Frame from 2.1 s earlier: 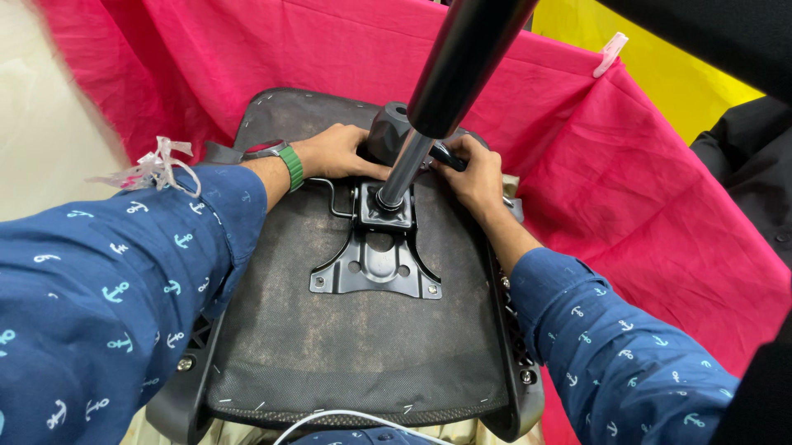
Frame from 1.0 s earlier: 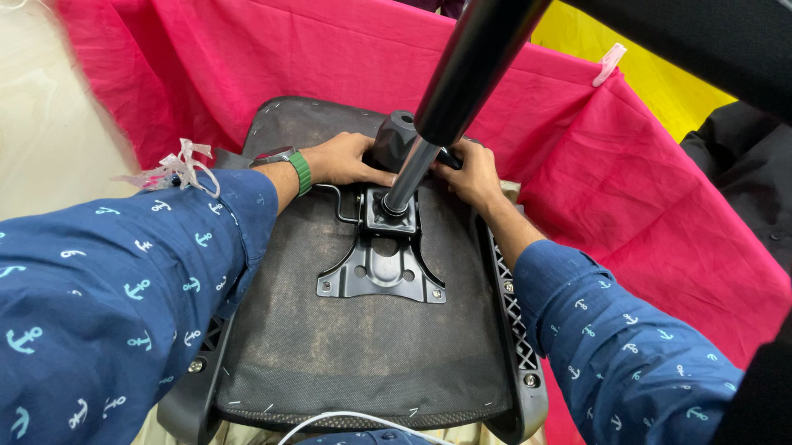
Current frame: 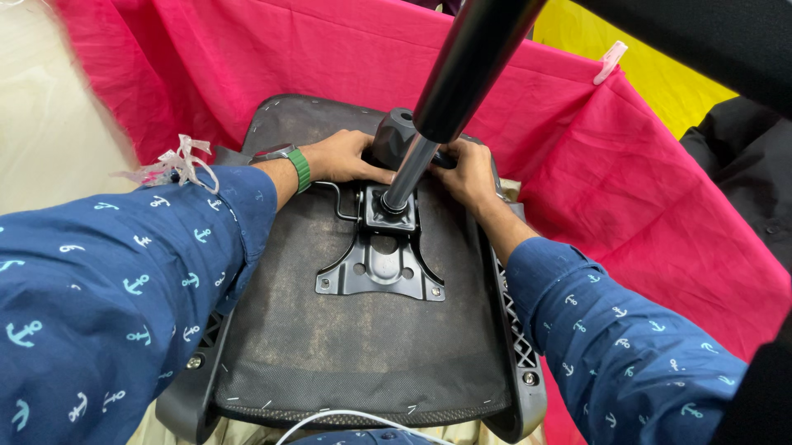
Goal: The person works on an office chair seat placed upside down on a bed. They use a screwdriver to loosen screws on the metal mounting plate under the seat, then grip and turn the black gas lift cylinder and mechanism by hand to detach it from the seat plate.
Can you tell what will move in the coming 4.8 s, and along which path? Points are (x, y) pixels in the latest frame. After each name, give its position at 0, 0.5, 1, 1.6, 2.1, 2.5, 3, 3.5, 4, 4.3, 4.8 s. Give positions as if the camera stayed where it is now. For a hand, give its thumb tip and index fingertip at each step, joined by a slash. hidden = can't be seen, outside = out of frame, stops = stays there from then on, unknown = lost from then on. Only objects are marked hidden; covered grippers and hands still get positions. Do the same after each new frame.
black-handled screwdriver: (447, 161) (444, 161) (444, 159) (444, 159) (441, 158) (439, 158) (437, 158) (445, 156) (457, 148) (448, 155) (442, 158)
right hand: (430, 166)/(435, 147) (426, 165)/(432, 152) (423, 164)/(435, 150) (425, 166)/(431, 152) (425, 166)/(423, 148) (420, 163)/(421, 140) (423, 162)/(426, 149) (425, 163)/(437, 153) (431, 154)/(442, 150) (428, 168)/(426, 147) (425, 166)/(423, 147)

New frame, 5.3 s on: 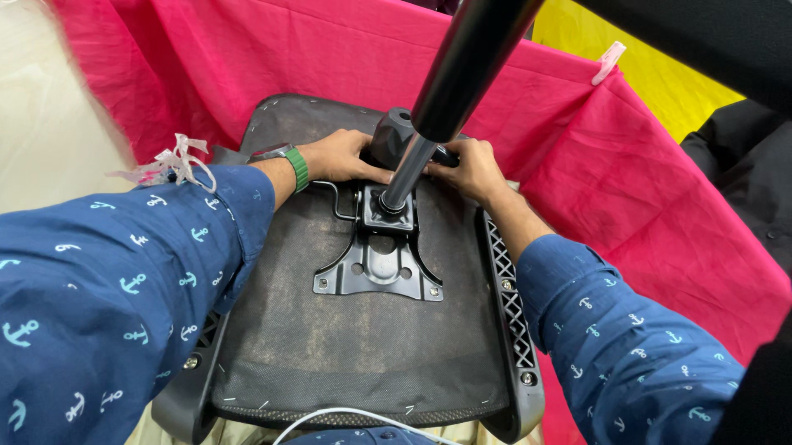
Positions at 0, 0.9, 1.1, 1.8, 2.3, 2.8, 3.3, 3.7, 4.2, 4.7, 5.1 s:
black-handled screwdriver: (448, 157) (482, 109) (475, 104) (479, 93) (478, 94) (479, 94) (481, 94) (482, 88) (481, 86) (463, 110) (433, 151)
left hand: (401, 185)/(388, 159) (399, 102)/(405, 122) (421, 97)/(426, 123) (417, 113)/(429, 144) (417, 113)/(430, 145) (418, 112)/(433, 147) (414, 113)/(433, 144) (416, 112)/(426, 138) (416, 106)/(423, 130) (393, 102)/(380, 126) (369, 158)/(370, 150)
right hand: (424, 170)/(437, 156) (477, 108)/(484, 91) (471, 108)/(529, 50) (462, 102)/(526, 29) (459, 106)/(516, 42) (458, 106)/(515, 44) (460, 107)/(513, 47) (461, 99)/(519, 41) (462, 91)/(510, 42) (468, 78)/(485, 31) (470, 77)/(485, 33)

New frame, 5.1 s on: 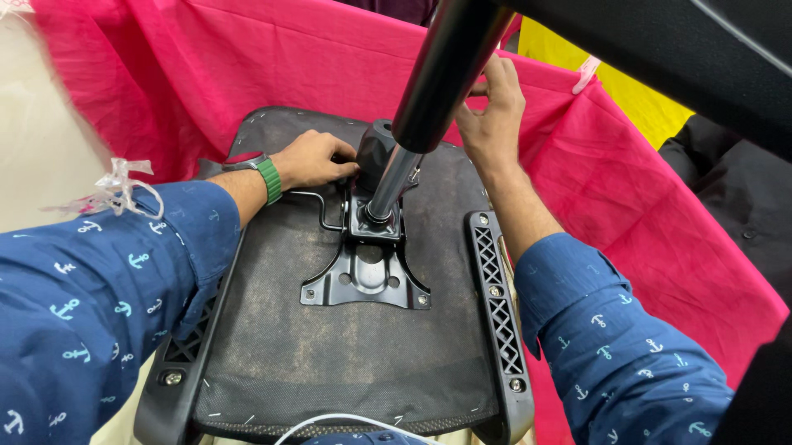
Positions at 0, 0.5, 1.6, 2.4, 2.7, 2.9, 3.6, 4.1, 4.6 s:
black-handled screwdriver: (421, 161) (421, 158) (458, 103) (454, 115) stops
right hand: (454, 88)/(467, 46) (449, 97)/(471, 53) (448, 97)/(462, 53) (448, 99)/(464, 57) (451, 93)/(461, 51) (451, 91)/(453, 58) (444, 89)/(456, 55) (465, 91)/(468, 53) (453, 89)/(454, 60)

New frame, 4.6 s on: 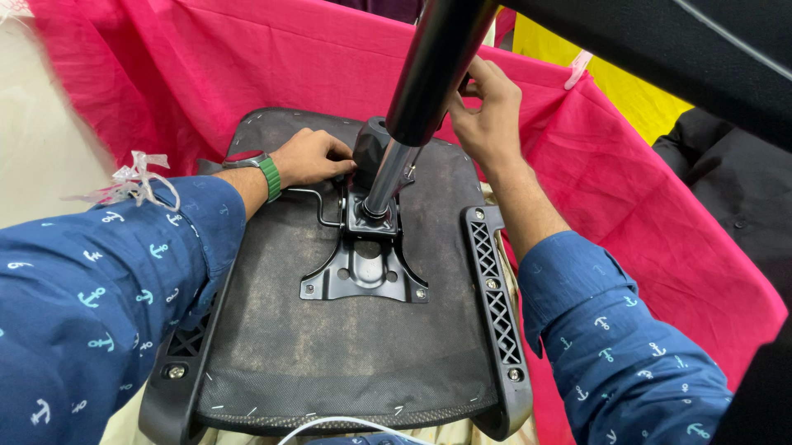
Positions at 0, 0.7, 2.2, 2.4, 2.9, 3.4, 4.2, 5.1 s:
right hand: (447, 87)/(448, 58) (450, 93)/(459, 49) (452, 88)/(458, 48) (458, 89)/(463, 48) (448, 85)/(449, 56) (446, 83)/(447, 59) (457, 88)/(458, 49) (450, 85)/(459, 47)

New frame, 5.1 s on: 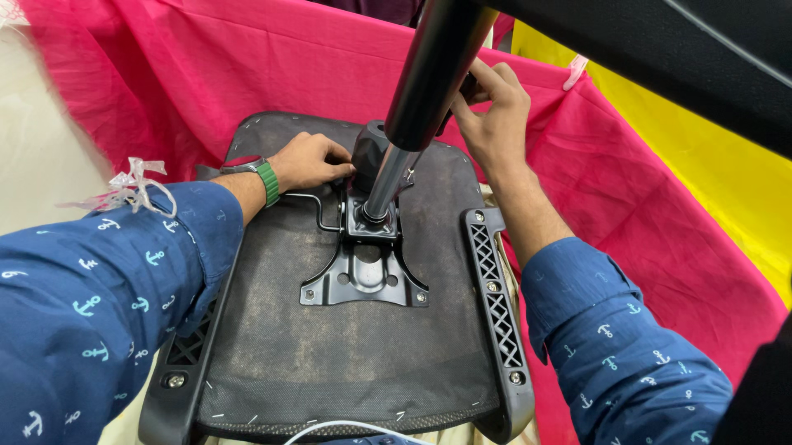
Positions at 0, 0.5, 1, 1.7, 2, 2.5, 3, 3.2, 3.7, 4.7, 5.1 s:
left hand: (352, 170)/(353, 164) (361, 169)/(358, 162) (357, 172)/(359, 166) (321, 204)/(319, 173) (334, 216)/(331, 205) (346, 249)/(324, 253) stops
right hand: (448, 87)/(457, 49) (453, 79)/(452, 45) (456, 88)/(460, 50) (464, 93)/(471, 47) (454, 87)/(460, 51) (457, 84)/(456, 50) (455, 89)/(458, 57) (453, 84)/(460, 48) (459, 87)/(459, 46) (447, 96)/(454, 56) (455, 96)/(461, 53)

